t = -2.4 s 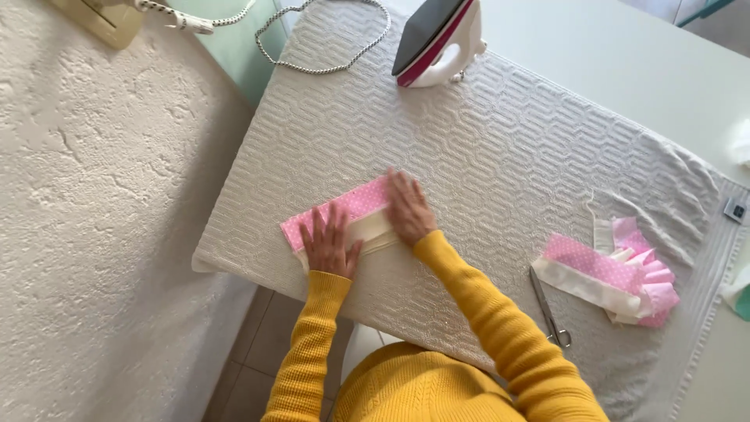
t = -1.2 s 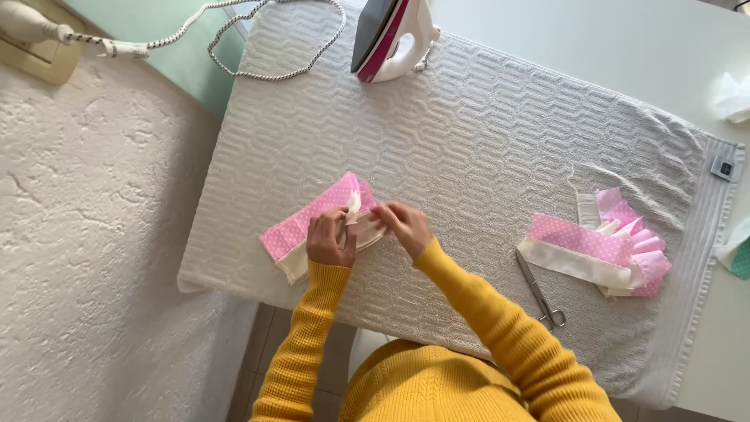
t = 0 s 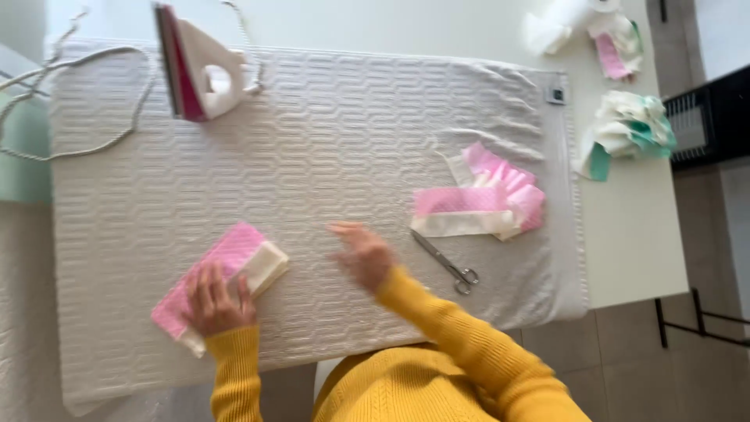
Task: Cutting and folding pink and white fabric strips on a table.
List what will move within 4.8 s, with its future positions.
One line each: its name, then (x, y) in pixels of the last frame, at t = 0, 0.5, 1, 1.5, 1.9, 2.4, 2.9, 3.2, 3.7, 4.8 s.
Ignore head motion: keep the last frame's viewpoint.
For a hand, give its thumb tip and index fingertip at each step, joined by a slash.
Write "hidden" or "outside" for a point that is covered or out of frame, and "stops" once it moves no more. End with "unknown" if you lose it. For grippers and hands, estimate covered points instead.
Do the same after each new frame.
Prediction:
metal scissors: (448, 265) (436, 263) (451, 271) (490, 236) (478, 255) (464, 281) (448, 308) (442, 302) (436, 291) (460, 272)
pink and white fabric strip: (462, 211) (455, 207) (310, 285) (292, 286) (292, 195) (347, 248) (347, 288) (351, 288) (351, 289) (355, 284)
pink and white fabric strip: hidden hidden (418, 215) (391, 221) (429, 178) (444, 190) (436, 214) stops
pink and white fabric strip: hidden hidden hidden hidden hidden (530, 170) (513, 186) stops
bunch of pink and white fabric strips: (504, 188) (504, 188) (504, 188) (485, 188) (523, 136) (523, 161) stops
left hand: (243, 277)/(212, 265) (424, 200)/(416, 203) (276, 306)/(269, 309) (271, 309)/(268, 309) (261, 194)/(255, 190) (322, 267)/(315, 263) (321, 317)/(320, 311) (324, 322)/(321, 314) (327, 322)/(325, 317) (338, 316)/(346, 311)
right hand: (329, 254)/(329, 229) (452, 277)/(458, 263) (471, 299)/(449, 283) (479, 239)/(499, 208) (555, 137)/(554, 132) (533, 205)/(551, 183) (452, 332)/(453, 327) (442, 321)/(443, 319) (434, 310)/(436, 304) (451, 306)/(445, 295)

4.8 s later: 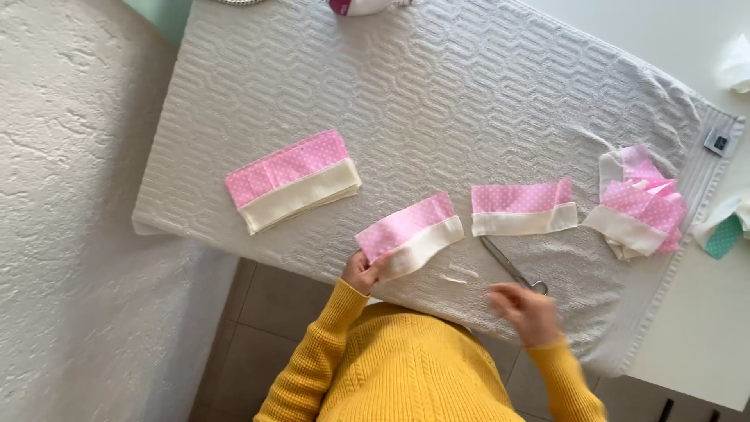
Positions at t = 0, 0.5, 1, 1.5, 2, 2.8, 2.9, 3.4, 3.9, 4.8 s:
metal scissors: (516, 271) (516, 271) (516, 271) (516, 271) (508, 263) (539, 262) (537, 258) (536, 247) (541, 247) (540, 254)
pink and white fabric strip: (411, 236) (293, 179) (292, 176) (291, 185) (291, 185) (291, 185) (291, 185) (291, 185) (291, 185) hidden
pink and white fabric strip: (524, 207) (524, 207) (524, 207) (521, 207) (514, 208) (453, 196) (453, 198) (452, 199) (459, 195) (297, 173)
left hand: (386, 255)/(394, 255) (253, 206)/(248, 189) (255, 204)/(237, 192) (350, 186)/(338, 152) (482, 214)/(461, 212) (436, 221)/(426, 227) (434, 221)/(426, 226) (431, 224)/(426, 232) (436, 210)/(437, 220) (257, 196)/(235, 186)
right hand: (493, 302)/(491, 289) (344, 160)/(348, 148) (334, 157)/(340, 142) (481, 235)/(493, 226) (524, 285)/(533, 279) (531, 281)/(525, 276) (530, 274)/(527, 276) (524, 263)/(525, 267) (522, 287)/(538, 261) (344, 167)/(348, 161)

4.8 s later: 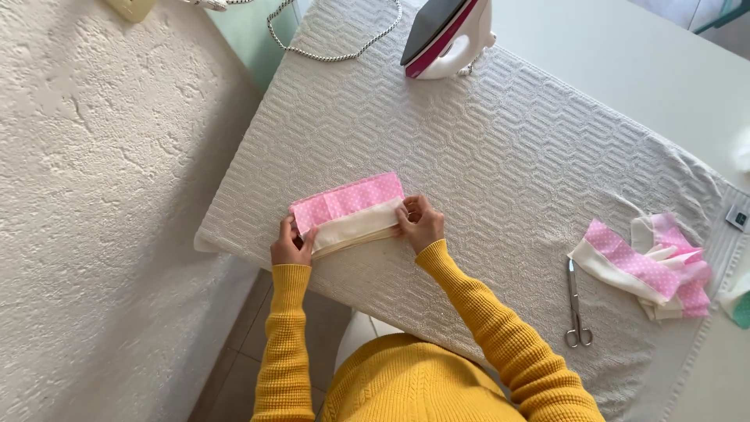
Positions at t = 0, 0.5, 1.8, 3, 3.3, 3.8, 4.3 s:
metal scissors: (575, 309) (575, 309) (562, 326) (561, 313) (569, 317) stops
pink and white fabric strip: (349, 210) (339, 222) (339, 222) (339, 222) (339, 222) hidden hidden
pink and white fabric strip: (625, 263) (625, 263) (482, 252) (484, 254) (472, 257) (353, 215) (350, 214)
left hand: (315, 228)/(296, 217) (413, 220)/(403, 190) (444, 263)/(436, 263) (460, 272)/(452, 271) (458, 273)/(452, 262) (318, 233)/(303, 220) (322, 236)/(294, 219)
right hand: (398, 209)/(403, 204) (534, 268)/(545, 260) (553, 346)/(550, 345) (562, 350)/(569, 322) (518, 293)/(484, 288) (398, 206)/(405, 193) (399, 205)/(408, 185)

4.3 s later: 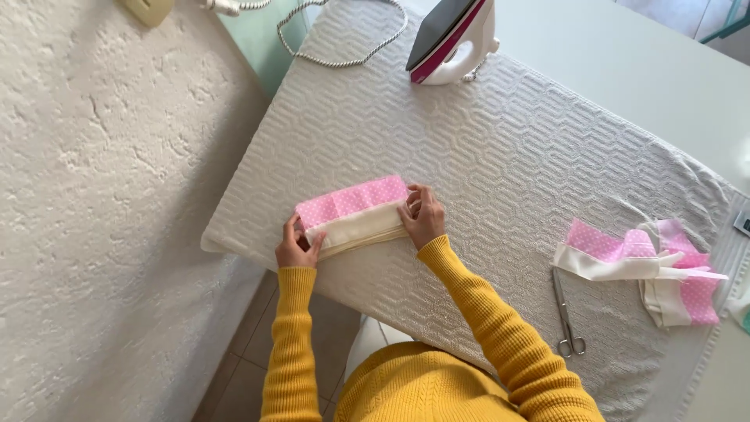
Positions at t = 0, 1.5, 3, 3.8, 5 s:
metal scissors: (565, 319) (576, 303) (548, 305) (559, 315) (560, 317)
pink and white fabric strip: (353, 212) (386, 222) (386, 222) (386, 222) hidden
pink and white fabric strip: (606, 253) (606, 253) (473, 244) (463, 247) (361, 218)
left hand: (325, 234)/(298, 217) (543, 244)/(528, 230) (449, 268)/(442, 258) (436, 261)/(430, 269) (332, 239)/(309, 227)
right hand: (401, 205)/(409, 187) (572, 325)/(586, 321) (535, 323)/(535, 330) (547, 343)/(561, 332) (399, 197)/(407, 184)

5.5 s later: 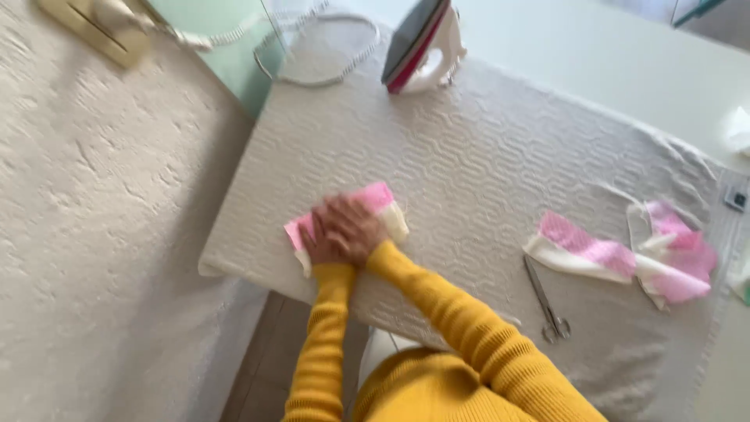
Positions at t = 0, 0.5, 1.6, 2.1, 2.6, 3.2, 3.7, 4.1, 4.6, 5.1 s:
metal scissors: (546, 305) (546, 305) (590, 331) (551, 291) (549, 285) (553, 292) stops
pink and white fabric strip: (581, 250) (581, 250) (474, 232) (461, 240) (461, 239) (471, 238) (385, 228) (349, 227) (353, 233) (353, 233)
left hand: (353, 234)/(338, 208) (315, 242)/(294, 224) (436, 236)/(427, 240) (434, 255)/(416, 245) (434, 256)/(419, 246) (444, 256)/(442, 252) (351, 249)/(345, 245) (318, 251)/(303, 243) (337, 238)/(327, 221) (341, 239)/(328, 216)
right hand: (328, 243)/(322, 212) (404, 219)/(409, 193) (576, 363)/(563, 326) (536, 310)/(536, 312) (531, 300)/(532, 305) (541, 326)/(547, 301) (425, 216)/(428, 203) (388, 205)/(392, 190) (373, 220)/(366, 211) (361, 226)/(359, 195)

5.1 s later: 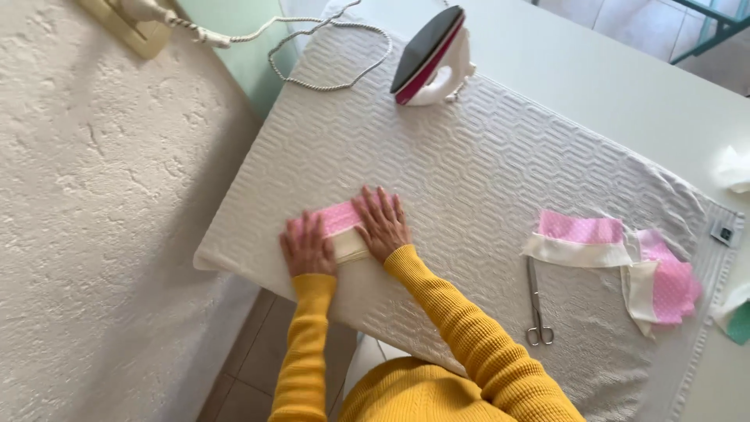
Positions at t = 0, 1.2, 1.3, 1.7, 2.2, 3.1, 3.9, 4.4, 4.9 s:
metal scissors: (536, 307) (576, 341) (572, 337) (548, 329) (547, 316) (458, 331) (452, 327) (522, 311) (550, 325)
pink and white fabric strip: (578, 240) (511, 251) (495, 256) (470, 262) (477, 265) (478, 263) (478, 262) (480, 259) (474, 254)
pink and white fabric strip: hidden (613, 283) (604, 271) (593, 268) stops
small white fabric scrap: hidden hidden hidden hidden hidden (426, 293) (429, 293) (458, 320) (461, 319)
left hand: (333, 239)/(322, 215) (476, 251)/(456, 255) (458, 258)/(443, 258) (439, 282)/(429, 280) (445, 289)/(440, 280) (430, 295)/(431, 298) (433, 298)/(435, 301) (456, 322)/(457, 319) (435, 270)/(424, 269)
right hand: (354, 228)/(354, 197) (576, 369)/(562, 339) (567, 371)/(557, 338) (537, 348)/(537, 350) (534, 334)/(535, 336) (451, 351)/(455, 355) (442, 348)/(455, 354) (505, 334)/(514, 327) (538, 356)/(540, 333)

